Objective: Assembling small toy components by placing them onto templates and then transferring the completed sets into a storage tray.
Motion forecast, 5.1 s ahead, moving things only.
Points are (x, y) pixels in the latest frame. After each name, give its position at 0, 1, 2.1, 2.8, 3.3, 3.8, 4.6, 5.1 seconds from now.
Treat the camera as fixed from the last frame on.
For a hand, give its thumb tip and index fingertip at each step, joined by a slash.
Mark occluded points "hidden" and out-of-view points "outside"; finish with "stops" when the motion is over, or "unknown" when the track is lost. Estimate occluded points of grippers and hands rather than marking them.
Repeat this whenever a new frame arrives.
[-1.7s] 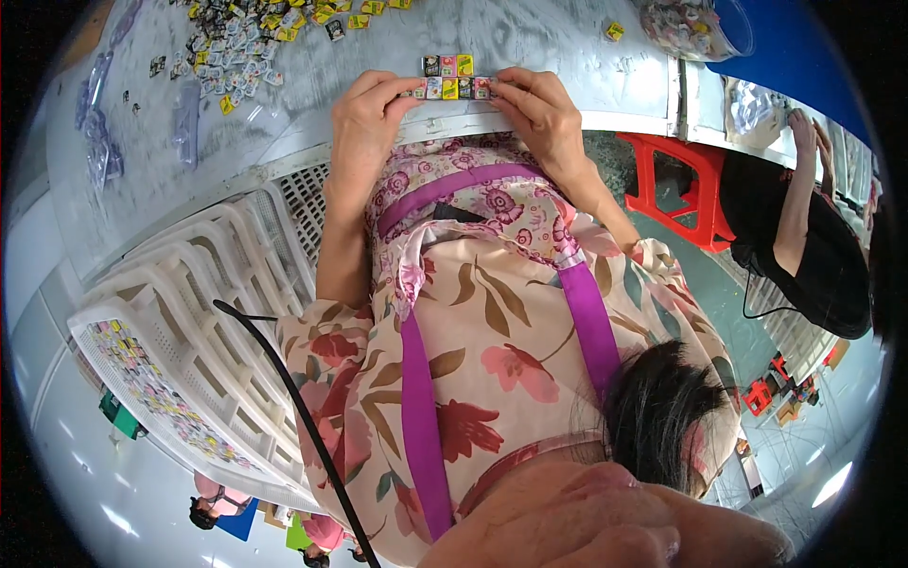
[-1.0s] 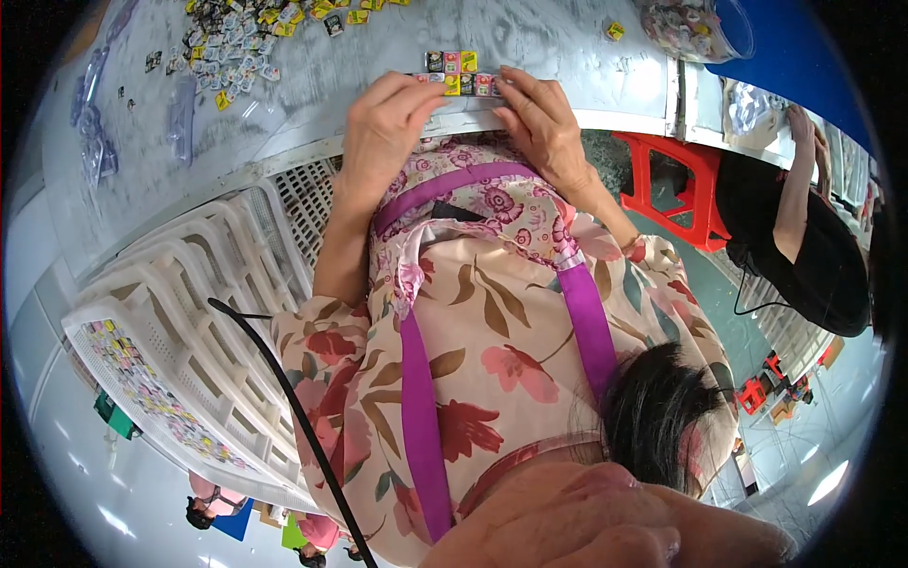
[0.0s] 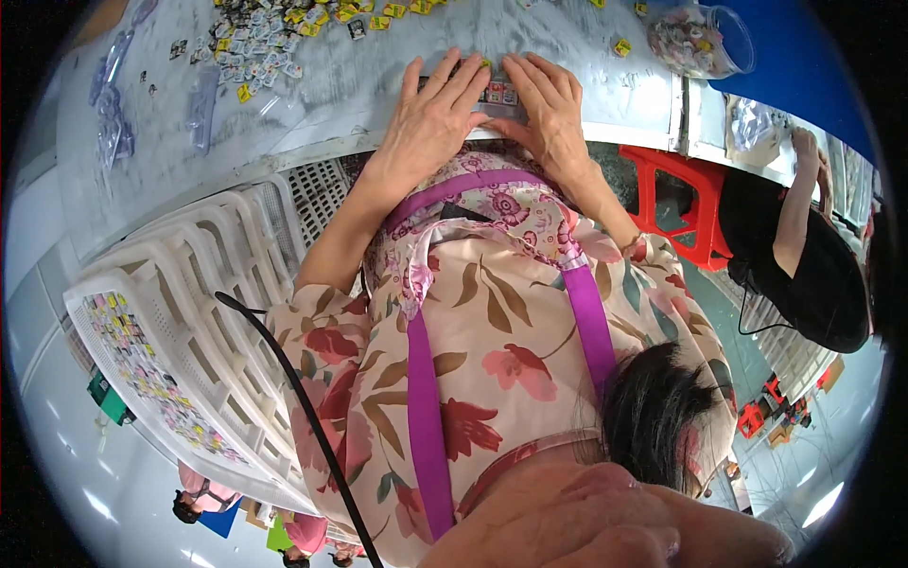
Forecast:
left hand: (479, 119)/(484, 74) (413, 82)/(407, 56) (124, 399)/(111, 376) (160, 435)/(159, 432) (145, 411)/(149, 404) (64, 168)/(64, 165) (184, 142)/(178, 145) (349, 94)/(348, 79)
right hand: (498, 118)/(508, 61) (490, 107)/(501, 52) (293, 116)/(232, 63) (427, 65)/(417, 42) (451, 52)/(441, 35) (429, 73)/(415, 60) (406, 99)/(394, 87) (463, 33)/(452, 16)

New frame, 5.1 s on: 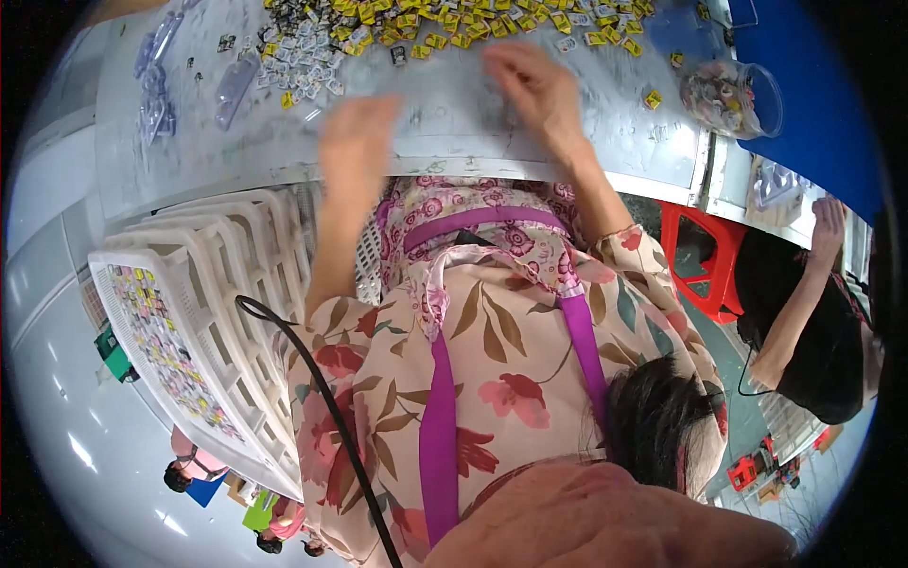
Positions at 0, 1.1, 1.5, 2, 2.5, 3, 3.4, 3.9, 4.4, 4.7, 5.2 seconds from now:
black toy tile: (399, 54) (412, 56) (460, 86) (458, 95) (446, 89) (454, 92) (454, 91) (454, 89) (454, 88) (457, 110) (457, 110)
yellow toy tile: (420, 51) (421, 48) (474, 84) (467, 94) (464, 97) (471, 97) (470, 95) (468, 93) (469, 89) (474, 107) (474, 107)
white toy tile: (566, 44) (521, 61) (500, 87) (484, 95) hidden hidden hidden hidden hidden (489, 105) (489, 105)
left hand: (386, 117)/(386, 103) (426, 56)/(410, 43) (465, 90)/(461, 68) (466, 107)/(464, 81) (454, 100)/(442, 78) (458, 103)/(455, 79) (454, 93)/(460, 86) (456, 94)/(459, 79) (456, 98)/(454, 82) (442, 78)/(444, 61) outside
right hand: (500, 71)/(491, 52) (521, 71)/(519, 46) (510, 98)/(500, 70) (498, 109)/(487, 78) (470, 108)/(461, 85) (477, 104)/(470, 86) (483, 100)/(474, 83) (483, 102)/(473, 79) (493, 101)/(486, 84) (513, 65)/(505, 43) outside

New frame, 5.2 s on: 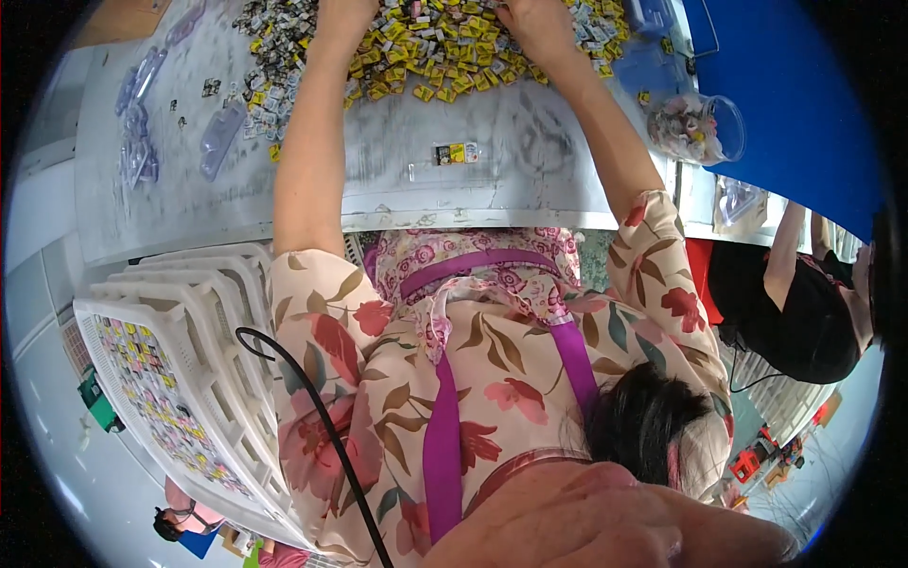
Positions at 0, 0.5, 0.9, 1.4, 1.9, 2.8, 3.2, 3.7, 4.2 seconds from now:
pink toy tile: hidden (434, 59) (469, 110) (469, 130) (469, 130) (469, 130) (469, 130) (469, 130) (478, 129)
yellow toy tile: hidden hidden hidden (487, 71) (483, 117) (484, 118) (484, 118) (481, 118) (492, 123)
left hand: outside (429, 66)/(427, 53) (472, 115)/(466, 103) (457, 81)/(450, 67) (437, 111)/(432, 93) (315, 112)/(305, 103) (321, 103)/(306, 91) (449, 137)/(451, 112) (465, 128)/(472, 105)
right hand: (502, 4)/(501, 1) (498, 12)/(499, 4) (512, 111)/(514, 90) (494, 84)/(494, 71) (494, 130)/(485, 111) (512, 119)/(504, 98) (512, 116)/(504, 94) (499, 124)/(483, 100) (496, 133)/(490, 109)

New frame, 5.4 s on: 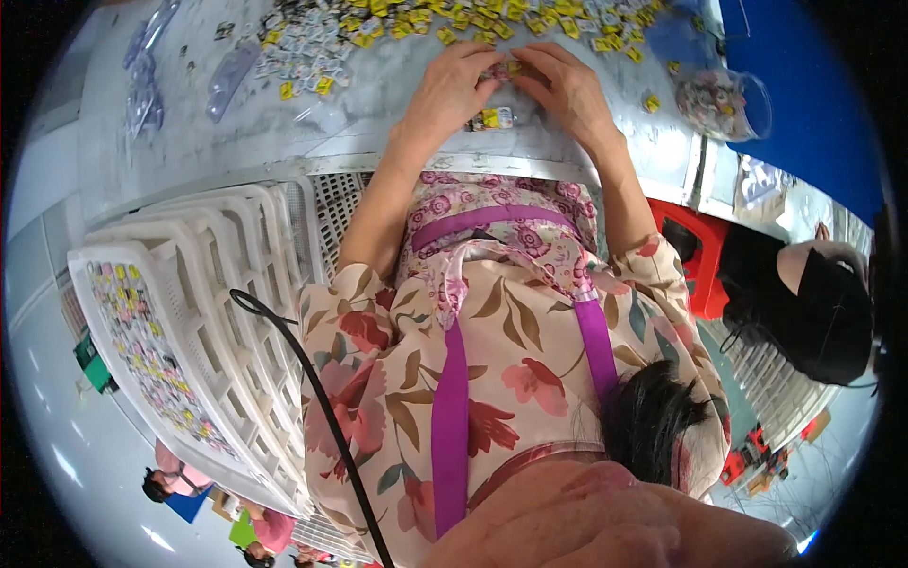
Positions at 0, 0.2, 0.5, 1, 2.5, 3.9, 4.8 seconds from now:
black toy tile: hidden hidden (366, 13) (446, 65) (472, 77) stops
black toy tile: hidden hidden hidden (519, 26) (540, 74) stops
left hand: (495, 77)/(495, 58) (403, 35)/(398, 19) (369, 16)/(354, 5) (439, 73)/(432, 51) (451, 70)/(453, 49) (423, 51)/(419, 38) (409, 49)/(423, 30)
right hand: (517, 76)/(515, 52) (482, 45)/(479, 20) (399, 18)/(396, 8) (522, 39)/(518, 20) (540, 78)/(541, 54) (577, 58)/(572, 43) (573, 59)/(568, 42)

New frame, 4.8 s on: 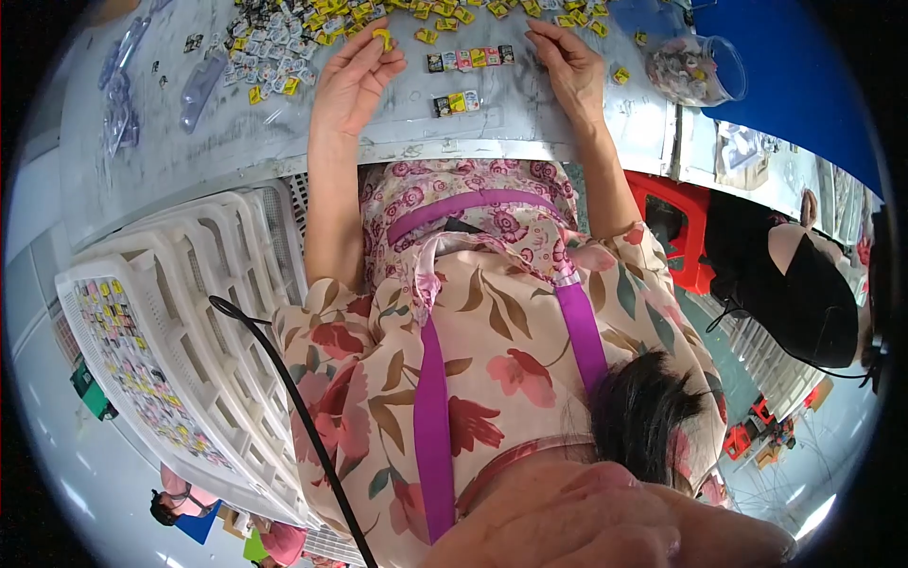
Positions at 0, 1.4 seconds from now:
left hand: (371, 43)/(385, 23) (200, 6)/(190, 0)

